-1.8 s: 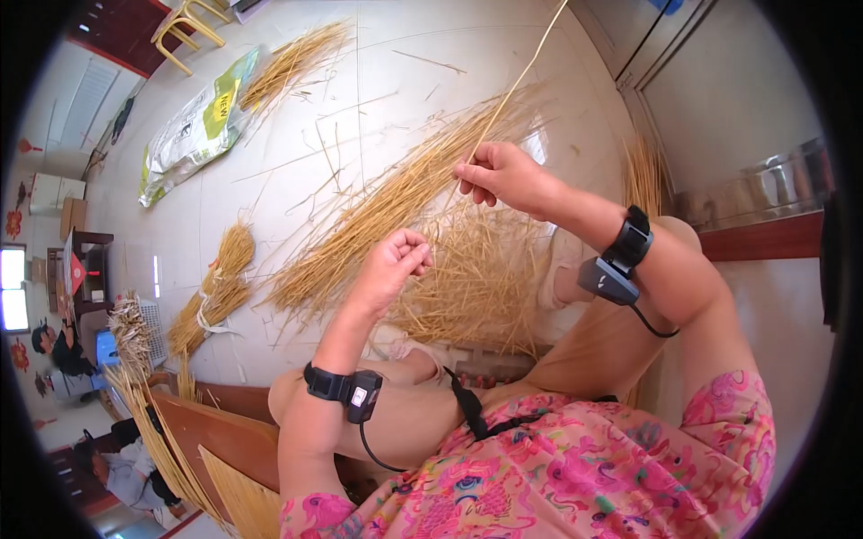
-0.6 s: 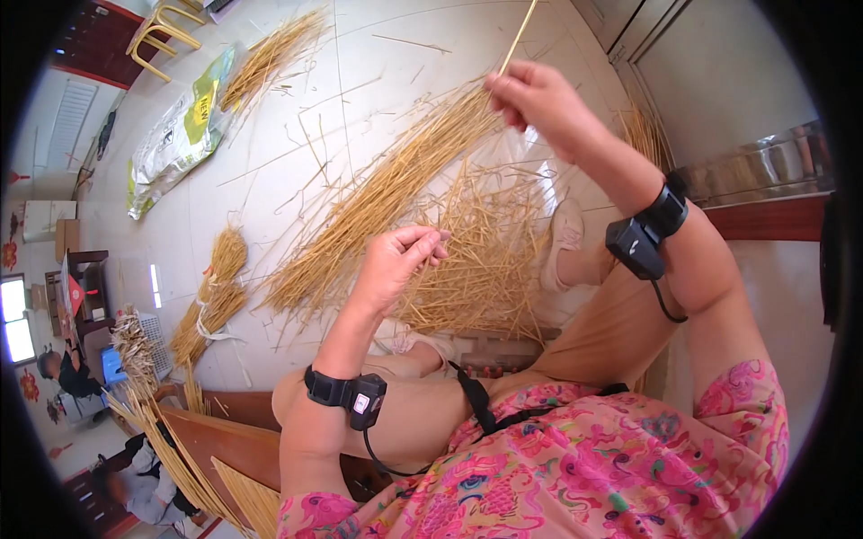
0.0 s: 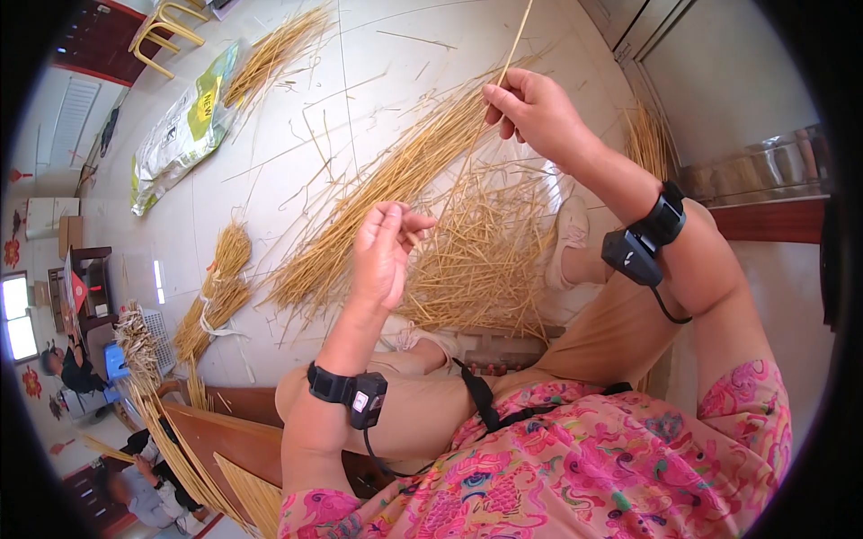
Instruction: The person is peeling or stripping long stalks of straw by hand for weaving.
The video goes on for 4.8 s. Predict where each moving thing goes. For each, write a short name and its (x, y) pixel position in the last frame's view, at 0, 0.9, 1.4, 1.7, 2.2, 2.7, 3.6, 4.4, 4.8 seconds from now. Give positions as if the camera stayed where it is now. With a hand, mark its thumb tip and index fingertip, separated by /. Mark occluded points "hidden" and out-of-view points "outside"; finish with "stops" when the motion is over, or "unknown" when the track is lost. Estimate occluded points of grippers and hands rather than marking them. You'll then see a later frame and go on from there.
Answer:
long straw stalk: (491, 102) (484, 108) (509, 66) (481, 115) (489, 104) (495, 106) (487, 107) (462, 172) (464, 167)
left hand: (400, 204)/(411, 207) (430, 216)/(411, 178) (396, 216)/(399, 214) (411, 203)/(411, 196) (360, 190)/(368, 190) (432, 208)/(411, 176) (398, 217)/(392, 194) (420, 217)/(422, 214) (414, 212)/(412, 205)
right hand: (487, 89)/(492, 107) (449, 139)/(451, 153) (531, 37)/(516, 50) (464, 126)/(456, 144) (493, 94)/(482, 108) (457, 144)/(447, 153) (491, 86)/(484, 101) (438, 192)/(437, 203) (444, 176)/(447, 192)

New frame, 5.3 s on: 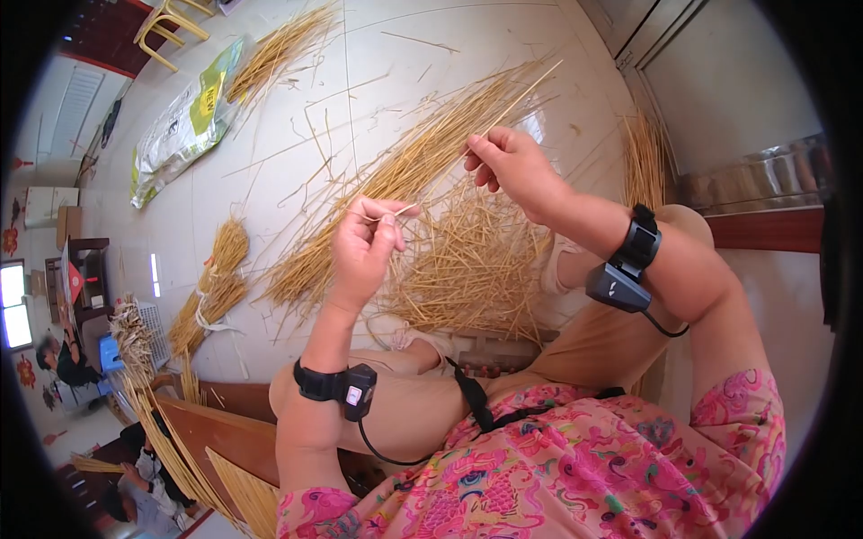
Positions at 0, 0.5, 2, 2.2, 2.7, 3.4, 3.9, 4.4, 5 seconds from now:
long straw stalk: (472, 146) (488, 105) (491, 97) (469, 122) (692, 41) (680, 291) (640, 332) hidden hidden
left hand: (393, 217)/(392, 229) (410, 235)/(397, 209) (408, 217)/(410, 218) (411, 215)/(414, 218) (408, 250)/(405, 239) (414, 266)/(412, 252) (412, 268)/(412, 254) (412, 271)/(408, 261) (371, 260)/(368, 250)
right hand: (470, 138)/(466, 156) (495, 91)/(484, 109) (496, 93)/(492, 102) (456, 136)/(458, 150) (717, 23)/(707, 23) (679, 302)/(678, 302) (649, 354)/(651, 354) (700, 209)/(692, 201) (468, 163)/(471, 157)

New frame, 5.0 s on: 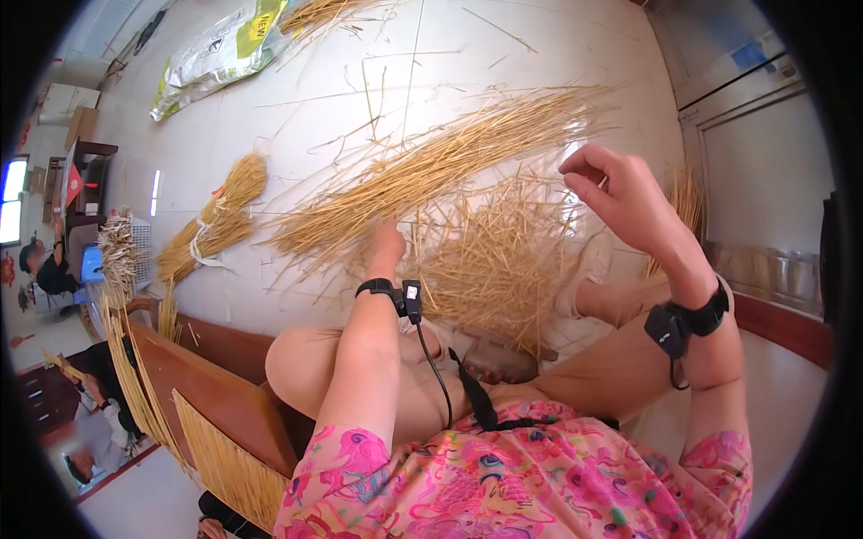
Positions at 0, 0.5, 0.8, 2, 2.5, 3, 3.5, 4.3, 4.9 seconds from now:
long straw stalk: hidden hidden (436, 180) (590, 140) (583, 146) (577, 146) (576, 142) (562, 156) (557, 160)
left hand: (397, 233)/(395, 223) (414, 216)/(413, 212) (405, 203)/(402, 205) (474, 191)/(480, 174) (498, 187)/(500, 186) (452, 153)/(451, 160) (494, 190)/(491, 179) (492, 202)/(495, 194) (485, 198)/(490, 195)
right hand: (574, 179)/(575, 173) (560, 181)/(561, 172) (558, 179)/(564, 175) (552, 149)/(544, 160) (524, 182)/(519, 183) (536, 170)/(526, 170) (555, 159)/(546, 157) (534, 181)/(525, 179) (533, 190)/(522, 189)

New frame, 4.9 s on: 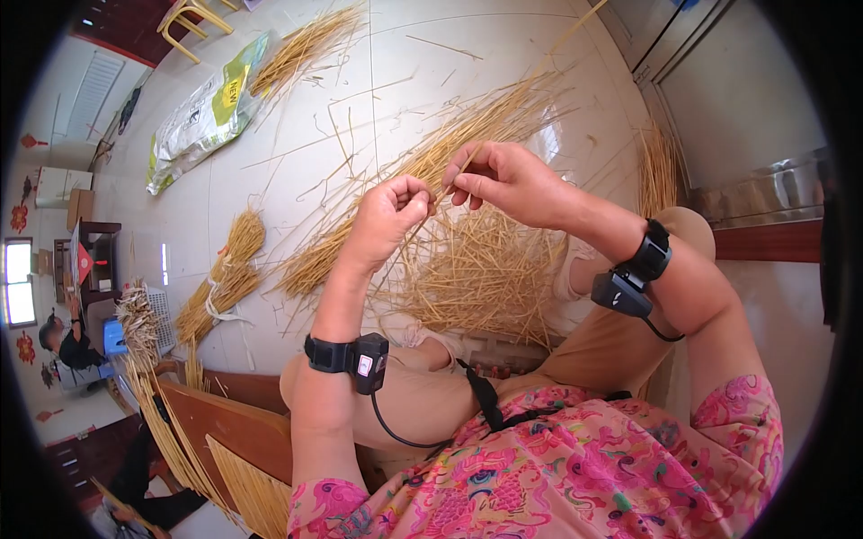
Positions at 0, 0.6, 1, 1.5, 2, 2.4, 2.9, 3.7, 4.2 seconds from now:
long straw stalk: (477, 148) (478, 139) (477, 144) (479, 144) (497, 123) (484, 139) (478, 145) (482, 144) (485, 142)
left hand: (427, 198)/(433, 195) (437, 202)/(439, 198) (436, 208)/(435, 204) (422, 195)/(424, 195) (378, 174)/(384, 173) (430, 205)/(436, 197) (438, 210)/(440, 205) (408, 175)/(417, 176) (418, 176)/(422, 181)
right hand: (457, 179)/(449, 181) (467, 153)/(459, 157) (459, 170)/(456, 173) (460, 167)/(452, 170) (486, 132)/(476, 139) (467, 156)/(462, 156) (463, 163)/(461, 168) stops

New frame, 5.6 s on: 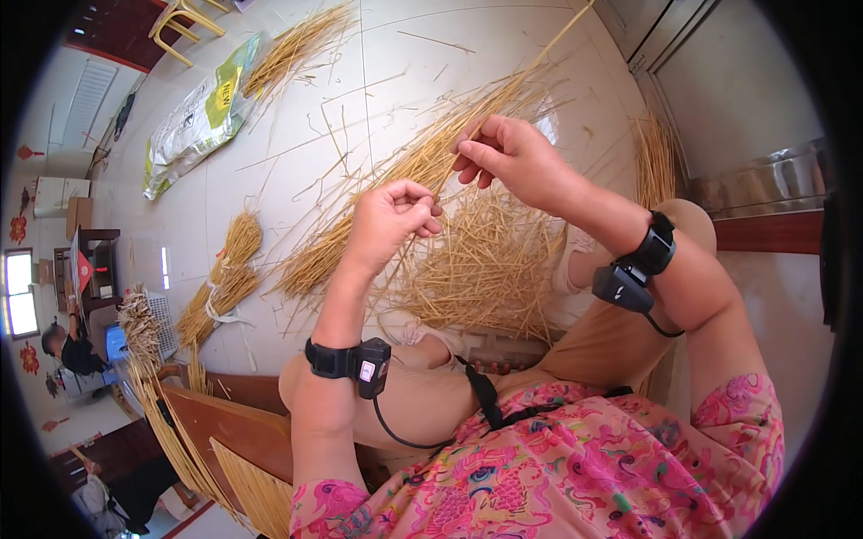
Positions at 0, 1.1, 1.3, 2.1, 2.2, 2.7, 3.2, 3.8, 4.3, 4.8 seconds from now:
long straw stalk: (475, 133) (485, 118) (477, 134) (489, 125) (496, 121) (489, 135) (486, 141) (491, 123) (478, 138) (480, 138)
left hand: (429, 203)/(433, 199) (377, 192)/(372, 189) (413, 181)/(411, 171) (420, 195)/(421, 180) (416, 189)/(419, 184) (423, 187)/(427, 182) (403, 177)/(407, 179) (439, 214)/(438, 205) (426, 201)/(425, 197) (419, 202)/(422, 201)
right hand: (463, 145)/(461, 152) (475, 129)/(464, 138) (462, 151)/(452, 156) (457, 146)/(446, 154) (461, 142)/(452, 151) (460, 149)/(444, 156) (459, 155)/(442, 164) (471, 134)/(458, 147) (458, 153)/(449, 165) (456, 155)/(447, 167)

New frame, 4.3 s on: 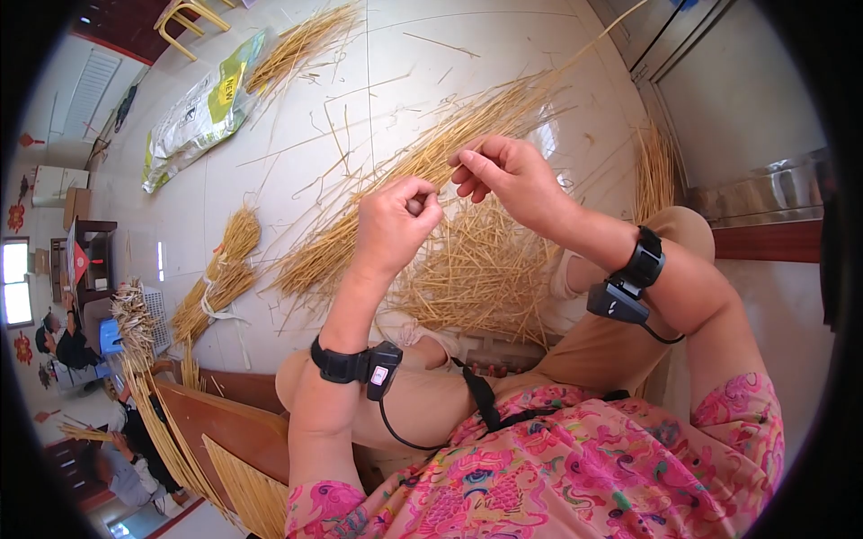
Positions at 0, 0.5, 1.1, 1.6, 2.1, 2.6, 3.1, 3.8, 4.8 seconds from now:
long straw stalk: (485, 140) (488, 140) (496, 136) (502, 116) (523, 93) (496, 119) (493, 123) (555, 58) (549, 66)
left hand: (432, 201)/(431, 197) (425, 202)/(427, 201) (373, 177)/(379, 179) (330, 173)/(336, 176) (337, 202)/(345, 195) (422, 189)/(429, 185) (433, 200)/(431, 197) (384, 236)/(380, 228) (421, 211)/(434, 209)
right hand: (466, 154)/(456, 165) (464, 156)/(455, 167) (474, 146)/(458, 156) (513, 105)/(494, 116) (535, 82)/(516, 92) (489, 118)/(472, 127) (483, 125)/(470, 137) (584, 35)/(564, 41) (565, 42)/(549, 59)

